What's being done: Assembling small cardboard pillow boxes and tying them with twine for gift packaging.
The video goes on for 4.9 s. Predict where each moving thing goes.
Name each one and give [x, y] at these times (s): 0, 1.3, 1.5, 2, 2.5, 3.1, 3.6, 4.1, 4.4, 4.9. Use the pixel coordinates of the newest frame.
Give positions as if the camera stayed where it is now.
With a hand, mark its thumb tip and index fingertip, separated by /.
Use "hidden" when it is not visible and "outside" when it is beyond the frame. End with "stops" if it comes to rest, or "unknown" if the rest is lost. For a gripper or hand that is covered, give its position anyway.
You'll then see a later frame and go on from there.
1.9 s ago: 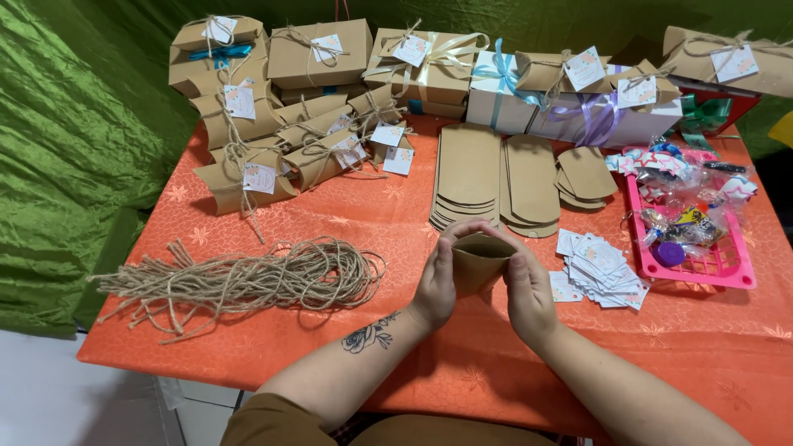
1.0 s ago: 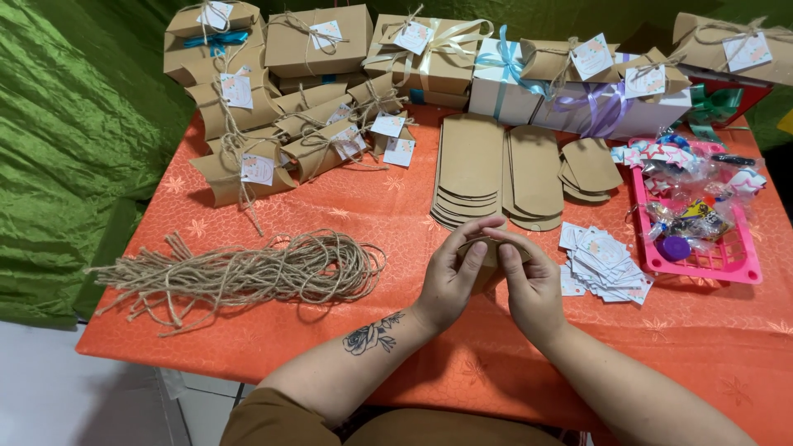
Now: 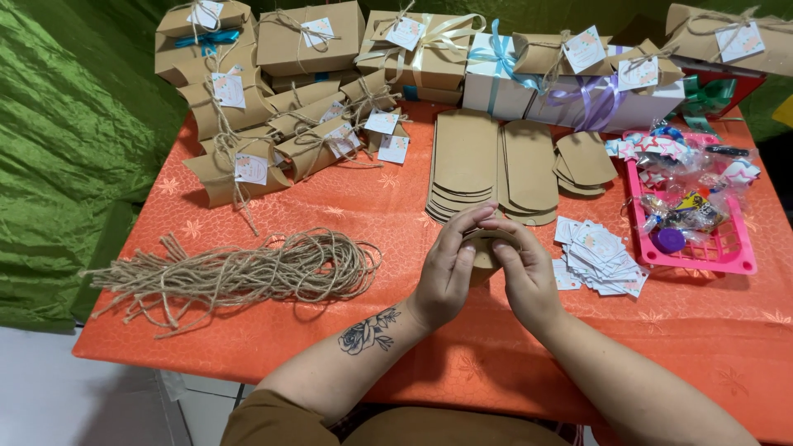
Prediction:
brown cardboard pillow box: [483, 256] [484, 255] [482, 255] [486, 256] [479, 259] [469, 253] [474, 248] [508, 215] [497, 198] [480, 225]
left hand: [466, 244]/[488, 211] [466, 228]/[477, 225] [466, 231]/[475, 230] [467, 239]/[475, 244] [461, 231]/[457, 218] [494, 272]/[483, 214] [471, 270]/[479, 205] [474, 237]/[473, 211] [445, 217]/[436, 193] [429, 208]/[444, 197]
right hand: [501, 241]/[484, 222] [506, 229]/[487, 225] [509, 230]/[487, 229] [513, 235]/[492, 239] [501, 252]/[491, 236] [472, 269]/[473, 248] [463, 261]/[478, 240] [545, 188]/[539, 206] [539, 194]/[537, 195] [515, 216]/[520, 206]

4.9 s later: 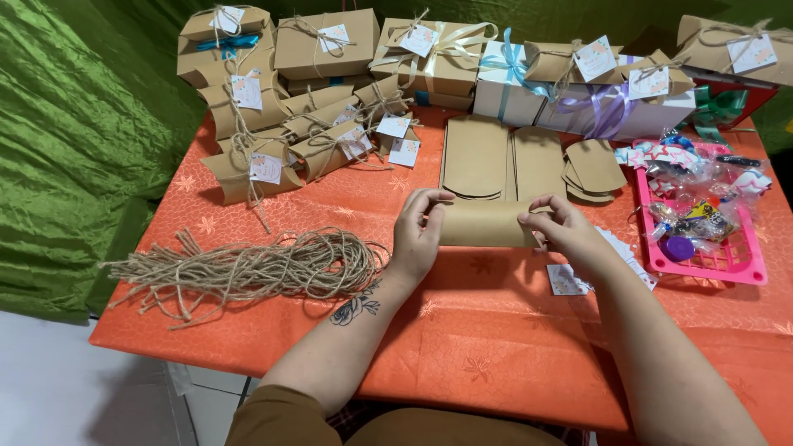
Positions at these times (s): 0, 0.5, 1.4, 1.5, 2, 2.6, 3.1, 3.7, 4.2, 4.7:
brown cardboard pillow box: [488, 225] [479, 274] stops
strand of jute twine: hidden hidden [365, 242] [365, 233] [416, 183] [488, 213] [497, 147] [486, 220] [478, 234] [449, 224]
left hand: [439, 209]/[453, 198] [460, 254]/[456, 226] [359, 237]/[359, 231] [351, 237]/[350, 230] [329, 222]/[337, 216] [483, 181]/[494, 161] [451, 152]/[478, 151] [340, 89]/[368, 72] [484, 149]/[508, 152] [469, 140]/[484, 156]
right hand: [524, 219]/[529, 209] [511, 267]/[525, 261] [367, 256]/[368, 253] [378, 242]/[375, 240] [463, 175]/[452, 174] [489, 196]/[491, 163] [536, 162]/[532, 160] [581, 149]/[590, 130] [510, 206]/[500, 197] [483, 218]/[484, 214]

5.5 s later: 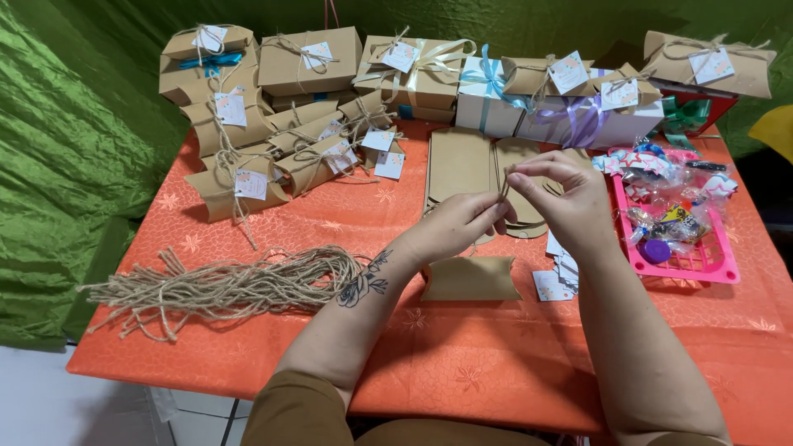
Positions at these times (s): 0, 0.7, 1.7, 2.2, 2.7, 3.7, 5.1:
brown cardboard pillow box: [470, 279] [470, 279] [472, 271] [459, 275] [452, 293] [460, 278] [462, 272]
strand of jute twine: [502, 204] [449, 247] [441, 284] [417, 273] [524, 202] [457, 269] [487, 232]
left hand: [501, 205]/[511, 221] [467, 155]/[469, 149] [477, 174]/[484, 160] [466, 167]/[472, 160] [528, 205]/[524, 208] [464, 158]/[472, 156] [457, 152]/[460, 150]
right hand: [508, 179]/[513, 168] [483, 244]/[487, 213] [511, 296]/[487, 253] [511, 281]/[468, 249] [474, 267]/[459, 265] [486, 311]/[478, 259] [500, 243]/[490, 239]

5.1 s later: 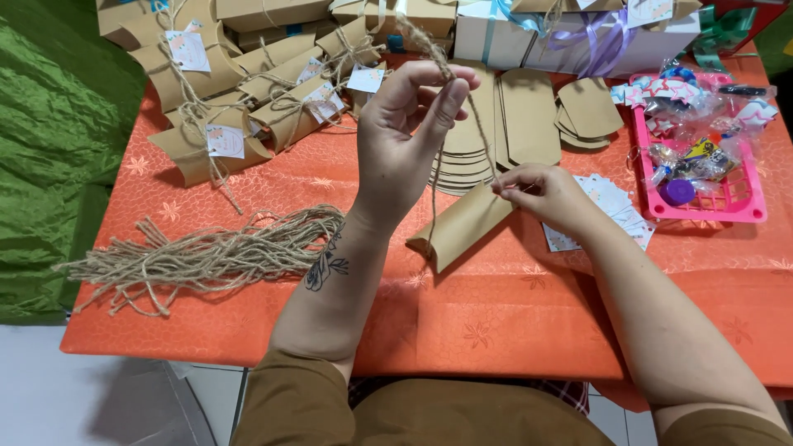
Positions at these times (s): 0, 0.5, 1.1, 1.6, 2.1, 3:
brown cardboard pillow box: [465, 225] [444, 248] [447, 241] [460, 230] stops
strand of jute twine: [493, 183] [486, 208] [482, 207] [490, 197] [452, 201] [460, 218]
left hand: [460, 89]/[464, 87] [433, 74]/[436, 75] [415, 74]/[414, 74] [458, 91]/[466, 91] [477, 106]/[475, 111] [374, 161]/[359, 123]
right hand: [505, 192]/[494, 188] [495, 223]/[491, 224] [488, 258]/[467, 219] [500, 255]/[493, 214] [458, 201]/[463, 204] [524, 171]/[522, 173]

